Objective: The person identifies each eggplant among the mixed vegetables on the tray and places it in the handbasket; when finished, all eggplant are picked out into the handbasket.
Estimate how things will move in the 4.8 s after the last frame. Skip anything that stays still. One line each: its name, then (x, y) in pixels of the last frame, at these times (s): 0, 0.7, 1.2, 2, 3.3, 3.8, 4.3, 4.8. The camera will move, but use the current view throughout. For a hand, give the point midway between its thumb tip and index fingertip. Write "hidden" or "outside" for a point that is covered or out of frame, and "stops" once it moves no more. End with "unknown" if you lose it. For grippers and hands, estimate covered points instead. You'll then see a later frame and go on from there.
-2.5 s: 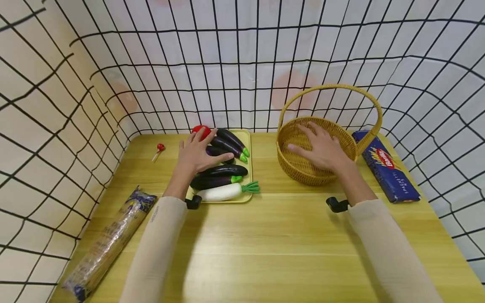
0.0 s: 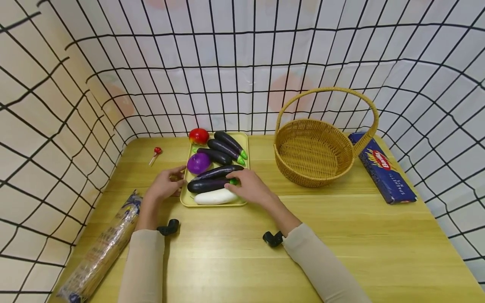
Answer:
dark eggplant with green stem: (209, 185) (210, 186) (210, 185) (232, 171) (300, 147) (305, 141) stops
right hand: (228, 182) (226, 182) (225, 182) (249, 169) (315, 149) (318, 143) stops

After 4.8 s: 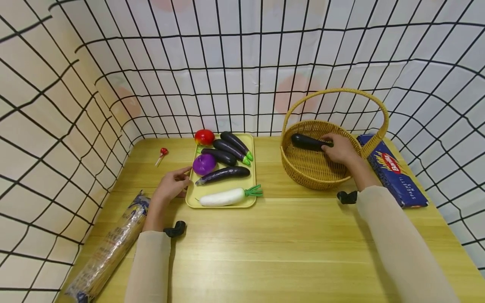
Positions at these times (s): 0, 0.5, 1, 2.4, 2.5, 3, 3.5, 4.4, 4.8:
long slender purple eggplant: (224, 174) (224, 174) (224, 174) (224, 174) (224, 174) (224, 174) (224, 173) (228, 172) (242, 165)
right hand: (324, 142) (323, 143) (300, 151) (249, 167) (248, 167) (244, 168) (241, 169) (245, 168) (260, 162)

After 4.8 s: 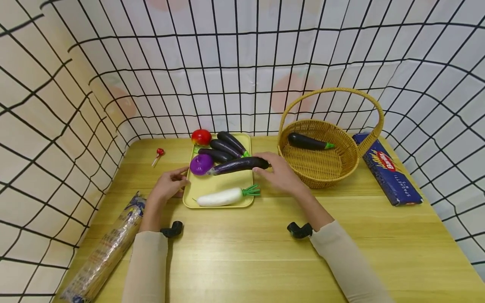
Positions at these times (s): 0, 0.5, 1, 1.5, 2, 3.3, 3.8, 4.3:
long slender purple eggplant: (239, 165) (276, 153) (309, 145) (312, 145) (307, 150) stops
right hand: (257, 162) (293, 154) (325, 147) (329, 146) (325, 150) (278, 150) (251, 156) (240, 157)

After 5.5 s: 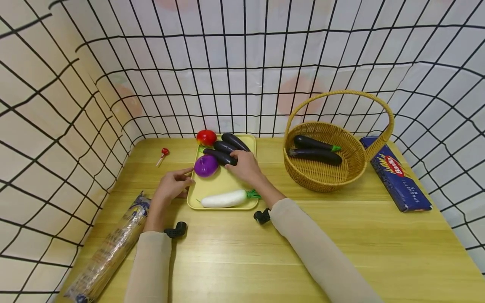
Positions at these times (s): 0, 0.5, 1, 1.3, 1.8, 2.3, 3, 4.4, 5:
dark eggplant with green stem: (221, 157) (222, 156) (230, 153) (242, 149) (277, 149) (310, 151) (317, 159) (314, 162) (314, 162)
right hand: (231, 160) (235, 159) (246, 156) (260, 153) (295, 153) (327, 154) (335, 161) (312, 153) (265, 156)

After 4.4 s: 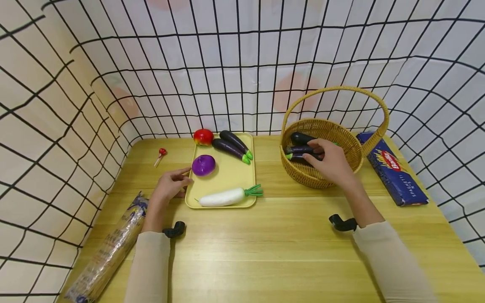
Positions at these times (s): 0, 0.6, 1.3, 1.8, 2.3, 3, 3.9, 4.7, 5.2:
dark eggplant with green stem: (230, 149) (230, 149) (230, 149) (228, 148) (227, 148) (224, 153) (233, 151) (279, 148) (306, 154)
right hand: (309, 150) (262, 154) (244, 154) (244, 154) (242, 154) (241, 157) (254, 155) (300, 152) (325, 156)

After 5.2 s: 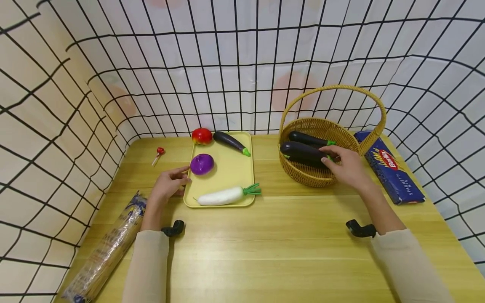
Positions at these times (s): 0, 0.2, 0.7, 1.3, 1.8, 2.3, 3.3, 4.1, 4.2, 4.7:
dark eggplant with green stem: (304, 153) (307, 156) (311, 163) (311, 167) stops
right hand: (323, 155) (329, 157) (328, 166) (323, 163) (301, 154) (262, 157) (245, 153) (244, 147) stops

